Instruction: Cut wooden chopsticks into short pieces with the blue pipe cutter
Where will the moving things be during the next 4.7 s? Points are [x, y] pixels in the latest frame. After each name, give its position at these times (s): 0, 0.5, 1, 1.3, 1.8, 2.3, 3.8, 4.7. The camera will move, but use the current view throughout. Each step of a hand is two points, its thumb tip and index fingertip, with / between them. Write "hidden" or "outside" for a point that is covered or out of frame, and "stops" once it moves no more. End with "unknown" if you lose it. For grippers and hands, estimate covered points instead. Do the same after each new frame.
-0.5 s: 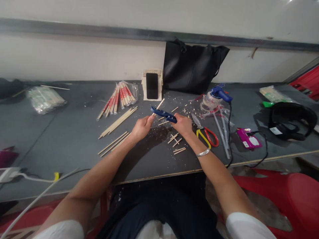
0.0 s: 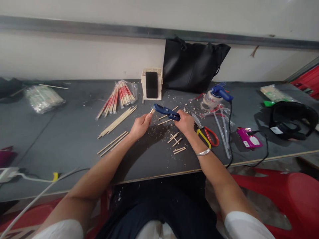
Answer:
blue pipe cutter: [167, 112] [181, 104] [181, 103] [186, 101] [196, 100] [198, 100] [192, 101] [191, 100]
small bunch of wooden chopsticks: [151, 114] [153, 114] [149, 119] [125, 129] [122, 135] stops
short chopstick piece: [143, 100] [143, 100] [143, 100] [143, 100] [143, 100] hidden [169, 119] [169, 119]
left hand: [152, 112]/[148, 124] [156, 114]/[153, 124] [145, 120]/[143, 124] [121, 130]/[123, 133] [130, 112]/[130, 116] unknown
right hand: [175, 118]/[174, 117] [175, 110]/[177, 113] [174, 110]/[177, 113] [176, 108]/[178, 112] [181, 107]/[182, 109] [184, 107]/[184, 109] [179, 109]/[181, 110] [178, 109]/[180, 110]

